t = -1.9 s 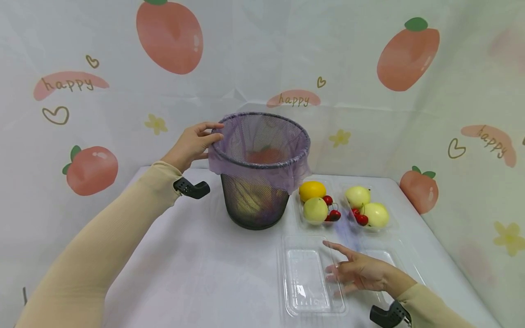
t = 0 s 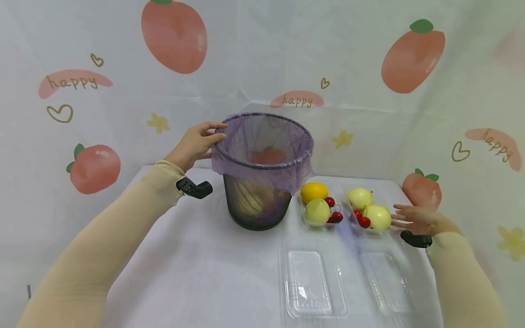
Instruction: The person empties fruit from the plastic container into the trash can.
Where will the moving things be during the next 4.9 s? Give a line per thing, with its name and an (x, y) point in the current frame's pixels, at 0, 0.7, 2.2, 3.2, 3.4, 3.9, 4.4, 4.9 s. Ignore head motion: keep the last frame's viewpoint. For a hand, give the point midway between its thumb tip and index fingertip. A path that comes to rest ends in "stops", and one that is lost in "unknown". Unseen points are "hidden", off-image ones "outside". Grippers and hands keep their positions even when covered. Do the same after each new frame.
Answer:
clear plastic container: (371, 215) (371, 215) (368, 211) (384, 184) (383, 173) (367, 143) (344, 119) (324, 106)
pale yellow pear: (377, 217) (378, 218) (373, 212) (389, 185) (388, 174) (371, 146) (346, 124) (326, 111)
pale yellow pear: (359, 199) (360, 199) (356, 196) (376, 166) (376, 155) (361, 126) (338, 101) (320, 88)
red cherries: (363, 219) (363, 219) (355, 215) (367, 182) (364, 171) (346, 142) (317, 122) (296, 111)

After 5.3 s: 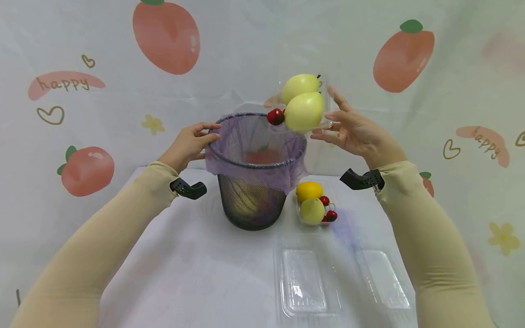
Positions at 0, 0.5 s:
red cherries: (276, 117) (268, 125)
right hand: (323, 100) (312, 102)

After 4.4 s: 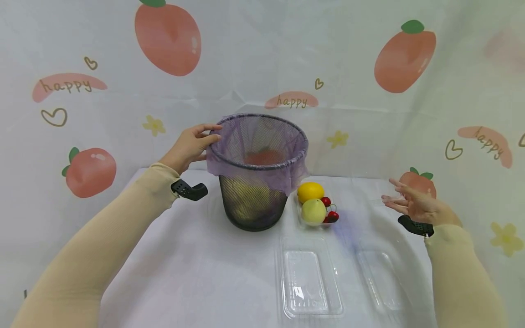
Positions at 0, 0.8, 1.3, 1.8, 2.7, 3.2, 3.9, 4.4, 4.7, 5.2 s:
clear plastic container: (374, 180) (361, 205) (361, 208) stops
right hand: (393, 185) (386, 200) (388, 205) (385, 214) (386, 217) unknown

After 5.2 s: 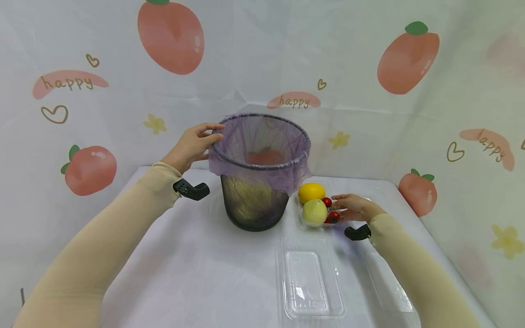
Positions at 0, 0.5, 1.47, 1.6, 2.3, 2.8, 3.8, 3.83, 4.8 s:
clear plastic container: (318, 211) (318, 211) (314, 209) (313, 209) (311, 208) (315, 206) (345, 172) (346, 171) (348, 121)
yellow lemon: (312, 193) (312, 193) (308, 191) (308, 190) (307, 190) (311, 190) (339, 153) (340, 152) (344, 100)
pale yellow pear: (315, 212) (315, 213) (308, 211) (306, 210) (305, 211) (310, 209) (340, 174) (341, 172) (337, 124)
red cherries: (331, 210) (330, 209) (324, 208) (322, 207) (322, 206) (326, 205) (360, 173) (362, 173) (364, 125)
right hand: (331, 203) (329, 204) (326, 199) (326, 196) (326, 195) (332, 195) (364, 162) (365, 161) (372, 107)

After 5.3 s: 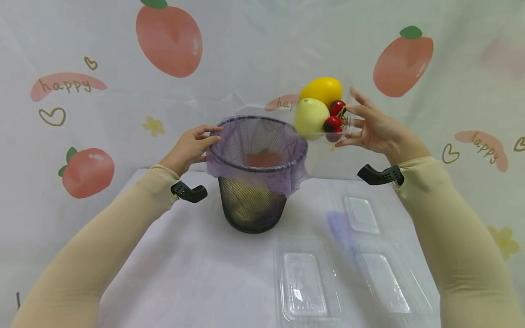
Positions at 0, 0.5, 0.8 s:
clear plastic container: (323, 111) (312, 109) (305, 108)
yellow lemon: (322, 92) (309, 91) (302, 93)
pale yellow pear: (312, 118) (298, 120) (291, 122)
red cherries: (336, 117) (319, 116) (311, 119)
right hand: (347, 94) (330, 89) (321, 90)

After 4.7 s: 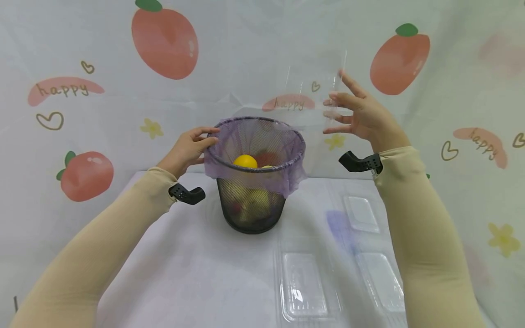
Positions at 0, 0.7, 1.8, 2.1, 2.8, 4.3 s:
clear plastic container: hidden (348, 116) (316, 194) (310, 208) (307, 211) (309, 215)

